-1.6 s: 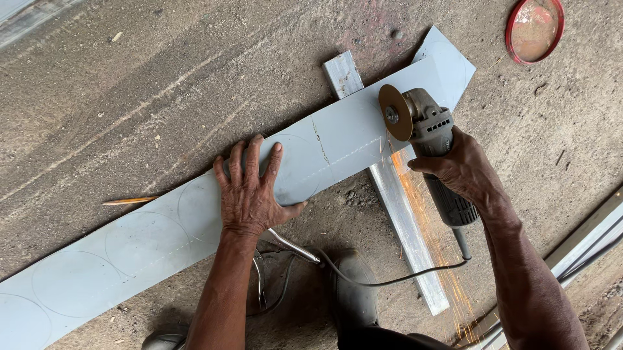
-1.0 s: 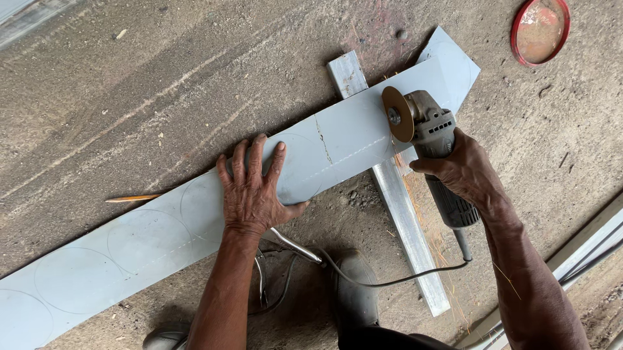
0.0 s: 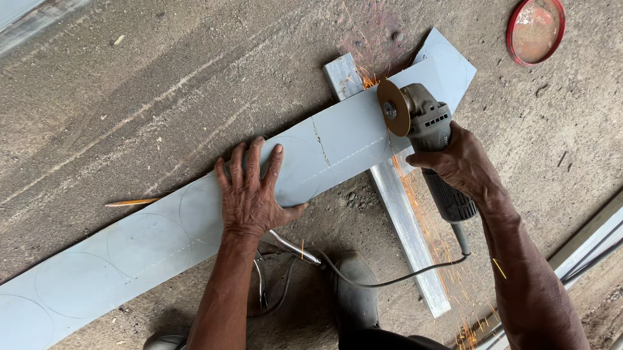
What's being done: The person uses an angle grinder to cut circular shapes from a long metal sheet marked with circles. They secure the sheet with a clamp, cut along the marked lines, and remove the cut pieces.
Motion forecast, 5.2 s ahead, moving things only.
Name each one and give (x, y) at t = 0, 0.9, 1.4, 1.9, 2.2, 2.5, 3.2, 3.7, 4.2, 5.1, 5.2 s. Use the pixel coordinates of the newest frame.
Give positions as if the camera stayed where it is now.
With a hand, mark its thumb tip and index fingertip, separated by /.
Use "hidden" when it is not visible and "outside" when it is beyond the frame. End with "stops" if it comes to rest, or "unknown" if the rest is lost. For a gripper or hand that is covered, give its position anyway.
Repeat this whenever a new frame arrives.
angle grinder: (431, 144) (430, 140) (431, 130) (430, 135) (492, 132) (545, 181) (530, 206) (532, 208) (521, 216) (543, 238) (550, 239)
long metal strip marked with circles: (209, 214) (208, 212) (208, 213) (207, 210) (207, 213) (222, 211) (296, 171) stops
square metal piece: hidden hidden hidden (419, 99) (419, 99) (419, 99) (419, 99) (438, 103) (454, 130) (478, 147) (494, 164)
left hand: (301, 207)/(279, 148) (301, 207)/(278, 148) (301, 205)/(278, 148) (301, 207)/(277, 149) (298, 206)/(275, 148) (298, 204)/(276, 151) (376, 129)/(362, 85) (404, 96)/(402, 63) (414, 115)/(404, 119) (425, 135)/(426, 137) (445, 148)/(443, 154)
right hand: (411, 165)/(424, 141) (411, 160)/(424, 139) (412, 151)/(425, 133) (410, 154)/(422, 133) (470, 150)/(478, 125) (521, 197)/(522, 169) (518, 215)/(512, 198) (520, 213)/(508, 201) (516, 217)/(503, 210) (533, 247)/(521, 230) (537, 249)/(526, 232)

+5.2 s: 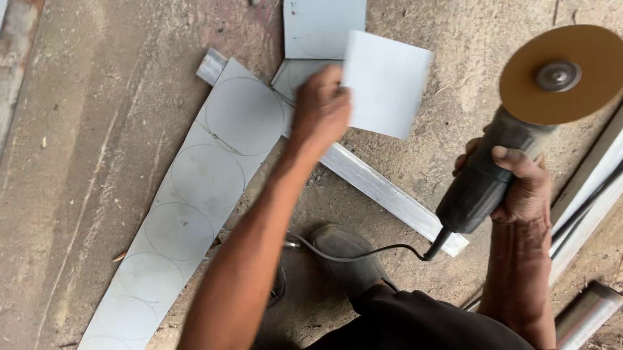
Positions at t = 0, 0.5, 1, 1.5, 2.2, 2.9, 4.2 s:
angle grinder: (514, 134) (475, 139) (440, 144) (447, 146) (421, 138) (390, 118) (383, 113)
long metal strip marked with circles: (185, 204) (185, 204) (141, 242) (154, 239) (178, 192) (176, 199) (173, 198)
square metal piece: (386, 85) (384, 117) stops
left hand: (345, 87)/(349, 93) (245, 177)/(163, 145) (227, 237)/(164, 199) (225, 228)/(168, 196) (265, 170)/(211, 136) (269, 181)/(216, 140) (269, 182)/(218, 136)
right hand: (497, 153)/(489, 136) (458, 157)/(458, 139) (423, 160)/(421, 138) (430, 160)/(429, 140) (402, 156)/(409, 128) (378, 145)/(387, 107) (377, 143)/(372, 109)

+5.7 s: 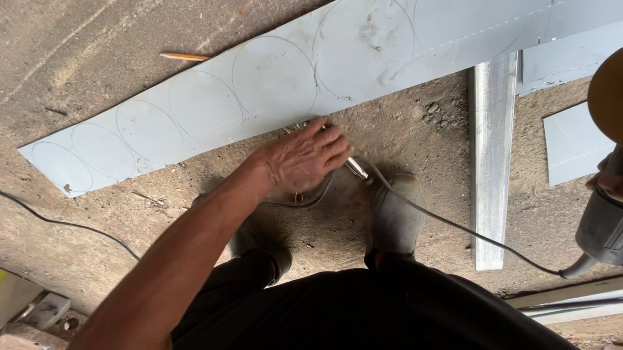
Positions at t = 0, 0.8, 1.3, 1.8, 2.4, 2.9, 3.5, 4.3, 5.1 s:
angle grinder: (605, 185) (586, 181) outside outside (608, 121) (600, 119) (605, 114) (594, 119) (604, 106)
long metal strip marked with circles: (316, 73) (316, 73) (316, 73) (316, 73) (316, 73) (348, 50) (352, 43) (347, 33) (337, 45)
locking pliers: (336, 160) (345, 113) outside stops
left hand: (331, 171)/(354, 144) (355, 100)/(346, 86) (394, 80)/outside (531, 275)/(544, 228) outside/(597, 134) (415, 99)/outside (418, 26)/outside outside (427, 91)/outside
right hand: (551, 176)/(568, 164) (541, 186)/(557, 173) (594, 182)/outside (574, 157)/(600, 139) (555, 139)/(598, 107) (555, 139)/(606, 108) (557, 132)/(602, 104) (552, 139)/(603, 104) (556, 132)/(596, 95)

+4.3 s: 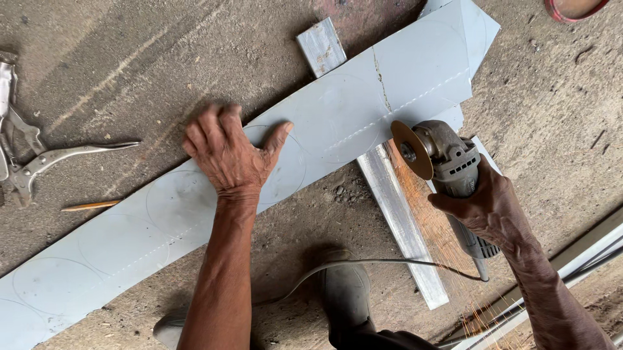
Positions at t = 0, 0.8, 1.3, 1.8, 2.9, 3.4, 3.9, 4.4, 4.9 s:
angle grinder: (454, 183) (455, 174) (455, 175) (456, 173) (454, 171) (454, 167) (453, 166) (454, 161) (453, 158)
long metal strip marked with circles: (243, 170) (237, 182) (238, 180) (239, 181) (236, 179) stops
left hand: (298, 131)/(243, 107) (326, 193)/(286, 101) (321, 185)/(285, 100) (319, 184)/(284, 105) stops
right hand: (433, 203)/(455, 169) (433, 198)/(446, 167) (435, 198)/(456, 163) (432, 198)/(451, 167) (432, 195)/(452, 160) (431, 191)/(448, 157) (431, 190)/(449, 158) (430, 186)/(449, 154) (428, 184)/(446, 155)

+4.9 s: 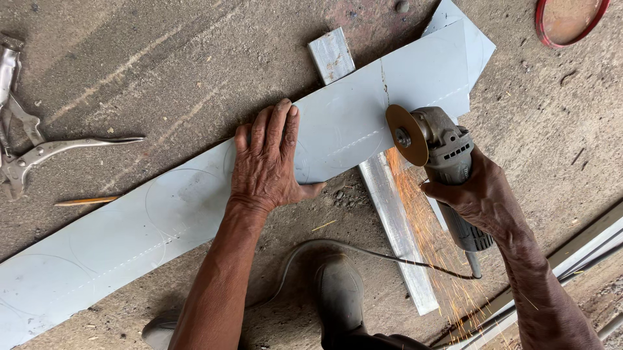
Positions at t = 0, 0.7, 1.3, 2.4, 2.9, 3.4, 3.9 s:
angle grinder: (450, 168) (448, 166) (448, 161) (446, 152) stops
right hand: (425, 192)/(443, 165) (424, 189)/(444, 161) (423, 184)/(442, 159) (417, 175)/(437, 150) stops

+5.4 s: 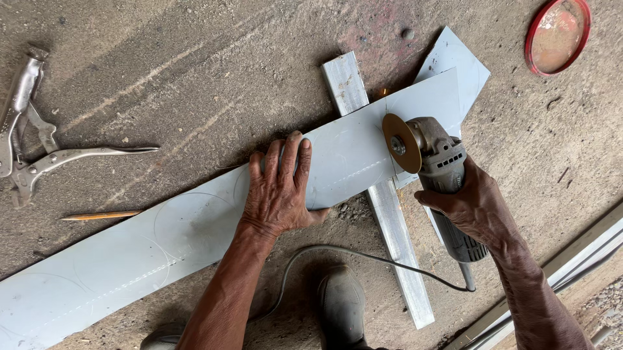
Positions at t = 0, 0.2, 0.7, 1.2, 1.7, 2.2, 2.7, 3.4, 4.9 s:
angle grinder: (443, 179) (443, 174) (443, 167) (442, 172) (443, 170) (444, 170) (444, 172) (446, 162) (443, 159)
left hand: (325, 211)/(303, 143) (327, 210)/(304, 142) (330, 208)/(306, 140) (333, 207)/(308, 135) (334, 208)/(309, 137) (333, 209)/(309, 138) (333, 208)/(309, 139) (336, 208)/(311, 137) (338, 207)/(314, 134)
right hand: (418, 200)/(437, 171) (420, 196)/(439, 169) (418, 189)/(438, 162) (419, 193)/(439, 163) (421, 192)/(440, 166) (420, 191)/(439, 166) (420, 193)/(439, 166) (420, 185)/(439, 157) (418, 182)/(438, 155)

